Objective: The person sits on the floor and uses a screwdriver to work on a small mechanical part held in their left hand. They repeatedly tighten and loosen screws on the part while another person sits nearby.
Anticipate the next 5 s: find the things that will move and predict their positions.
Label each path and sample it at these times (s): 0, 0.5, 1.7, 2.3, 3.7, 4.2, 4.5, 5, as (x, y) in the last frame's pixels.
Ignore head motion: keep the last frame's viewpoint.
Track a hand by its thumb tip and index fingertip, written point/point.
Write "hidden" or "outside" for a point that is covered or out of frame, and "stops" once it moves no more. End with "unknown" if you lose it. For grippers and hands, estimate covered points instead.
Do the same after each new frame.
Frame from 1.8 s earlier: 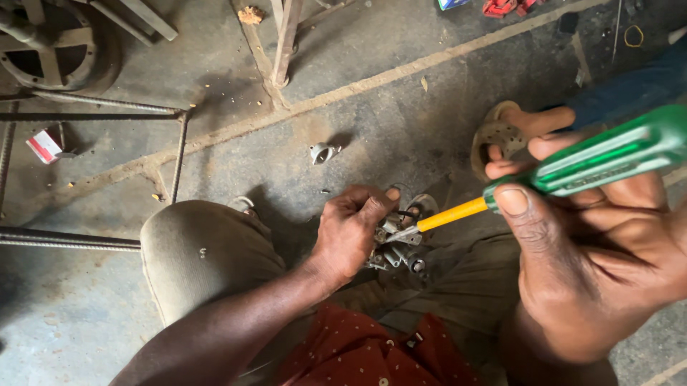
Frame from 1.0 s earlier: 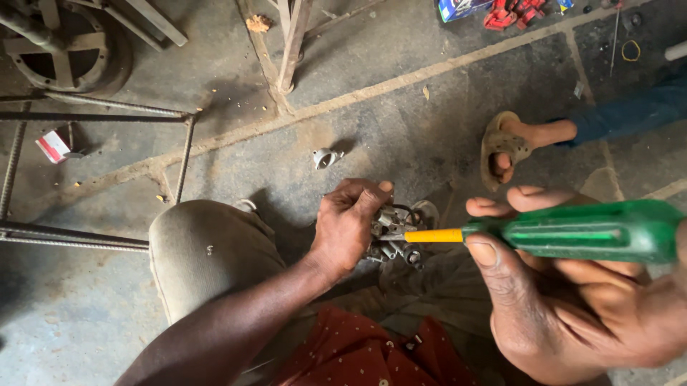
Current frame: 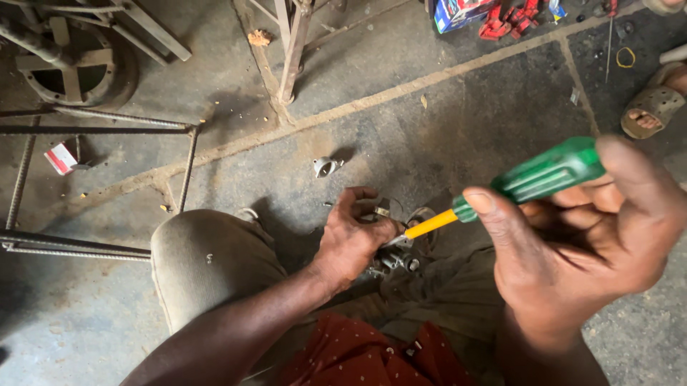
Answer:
green-handled screwdriver with yellow shaft: (472, 206) (466, 217) (461, 215) (438, 216) (482, 258) (483, 257) (493, 263) (485, 260)
right hand: (492, 198)/(594, 167) (488, 217)/(605, 185) (552, 207)/(600, 159) (514, 212)/(572, 156) (502, 239)/(509, 228) (547, 252)/(574, 250) (571, 283)/(606, 240) (571, 281)/(613, 235)

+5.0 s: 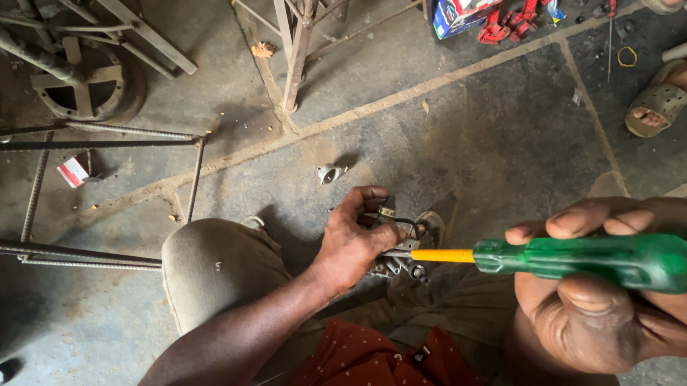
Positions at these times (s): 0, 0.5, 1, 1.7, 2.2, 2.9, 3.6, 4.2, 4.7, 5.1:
green-handled screwdriver with yellow shaft: (496, 256) (492, 269) (490, 269) (481, 236) (485, 231) (479, 218) (486, 215) (480, 221) (478, 210) (480, 203)
small metal carburetor: (394, 248) (392, 246) (392, 247) (392, 255) stops
left hand: (398, 233)/(385, 196) (397, 232)/(383, 195) (396, 233)/(382, 196) (399, 237)/(386, 203) (399, 239)/(386, 203) (394, 237)/(385, 202) (399, 239)/(388, 206) stops
right hand: (583, 275)/(623, 227) (582, 299)/(618, 247) (569, 294)/(613, 250) (555, 249)/(628, 183) (575, 236)/(635, 177) (553, 205)/(628, 152) (585, 199)/(647, 136) (562, 202)/(627, 129) (570, 190)/(606, 125) (516, 185)/(562, 139)

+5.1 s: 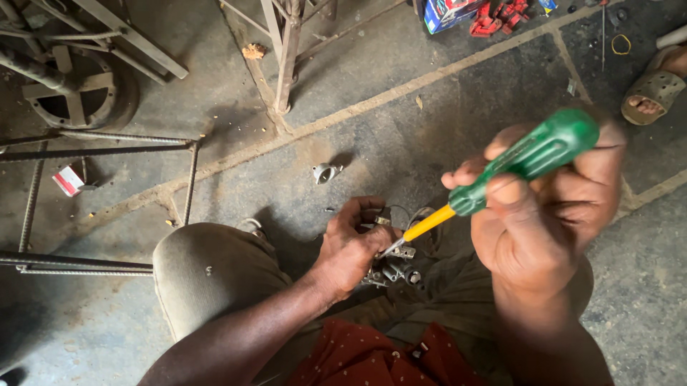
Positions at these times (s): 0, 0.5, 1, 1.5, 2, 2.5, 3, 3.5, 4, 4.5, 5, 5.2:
green-handled screwdriver with yellow shaft: (468, 198) (436, 162) (402, 157) (423, 163) (431, 170) (434, 172) (443, 178) (434, 166) (428, 168) (436, 162) (453, 145) (411, 147)
small metal carburetor: (389, 256) (374, 247) (362, 244) (377, 246) stops
left hand: (388, 233)/(383, 205) (365, 221)/(366, 192) (351, 215)/(359, 195) (365, 217)/(365, 197) (370, 214)/(367, 194) stops
right hand: (502, 178)/(546, 131) (388, 222)/(388, 182) (382, 223)/(378, 177) (402, 222)/(402, 176) (404, 226)/(408, 177) (408, 231)/(408, 180) (409, 231)/(408, 177) (400, 231)/(400, 179) (391, 234)/(391, 182) (393, 230)/(392, 180) (433, 199)/(423, 172) (412, 202)/(402, 166)

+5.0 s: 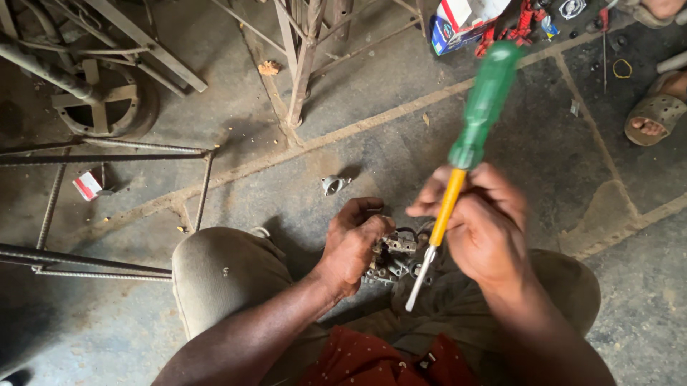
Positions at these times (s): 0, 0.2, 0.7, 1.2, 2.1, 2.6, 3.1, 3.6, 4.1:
green-handled screwdriver with yellow shaft: (466, 153) (425, 156) (395, 230) (368, 231) (330, 218) (371, 192) (357, 227) (329, 261) (409, 216)
small metal carburetor: (391, 253) (390, 255) (362, 215) (360, 198) (333, 197) (348, 196) (361, 193) (343, 196) (333, 193)
left hand: (384, 222)/(381, 202) (383, 220)/(382, 201) (352, 193)/(345, 178) (334, 184)/(322, 170) (297, 179)/(294, 166) (333, 192)/(336, 171) (339, 168)/(345, 177) (315, 176)/(319, 172) (308, 174)/(316, 174)
right hand: (446, 204)/(438, 177) (425, 208)/(416, 174) (381, 244)/(405, 248) (371, 238)/(368, 226) (344, 243)/(337, 218) (354, 227)/(358, 222) (362, 242)/(367, 219) (337, 277)/(351, 219) (390, 238)/(394, 227)

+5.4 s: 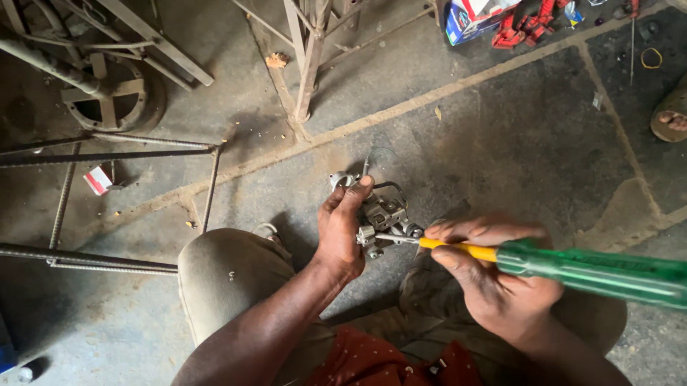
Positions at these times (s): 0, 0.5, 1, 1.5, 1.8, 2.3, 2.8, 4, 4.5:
green-handled screwdriver with yellow shaft: (518, 257) (508, 251) (494, 251) (489, 252) (481, 259) (477, 268) (476, 277) (473, 267) (467, 272)
small metal carburetor: (382, 219) (383, 220) (385, 222) (386, 224) (388, 226) (388, 227) stops
left hand: (364, 182)/(366, 187) (364, 182)/(366, 189) (369, 185)/(370, 193) (372, 188)/(374, 199) (377, 189)/(378, 201) (378, 190)/(377, 202) stops
right hand: (445, 250)/(477, 232) (440, 252)/(476, 237) (428, 247)/(462, 245) (426, 256)/(458, 239) (420, 259)/(454, 244) (415, 264)/(449, 250) (417, 272)/(448, 258) (414, 265)/(443, 260) (412, 281)/(443, 256)

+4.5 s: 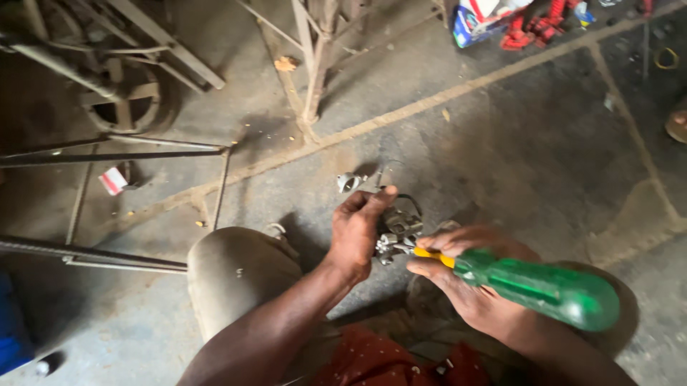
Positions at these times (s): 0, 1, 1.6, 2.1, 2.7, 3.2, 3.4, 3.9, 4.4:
green-handled screwdriver with yellow shaft: (474, 267) (464, 244) (461, 235) (464, 221) (484, 232) (489, 220) (486, 216) (482, 220) (490, 226)
right hand: (418, 277)/(450, 251) (427, 261)/(442, 238) (428, 250)/(450, 210) (434, 246)/(444, 211) (425, 243)/(436, 209) (428, 238)/(443, 192) (443, 240)/(461, 186) (442, 245)/(466, 192) (449, 245)/(471, 178)

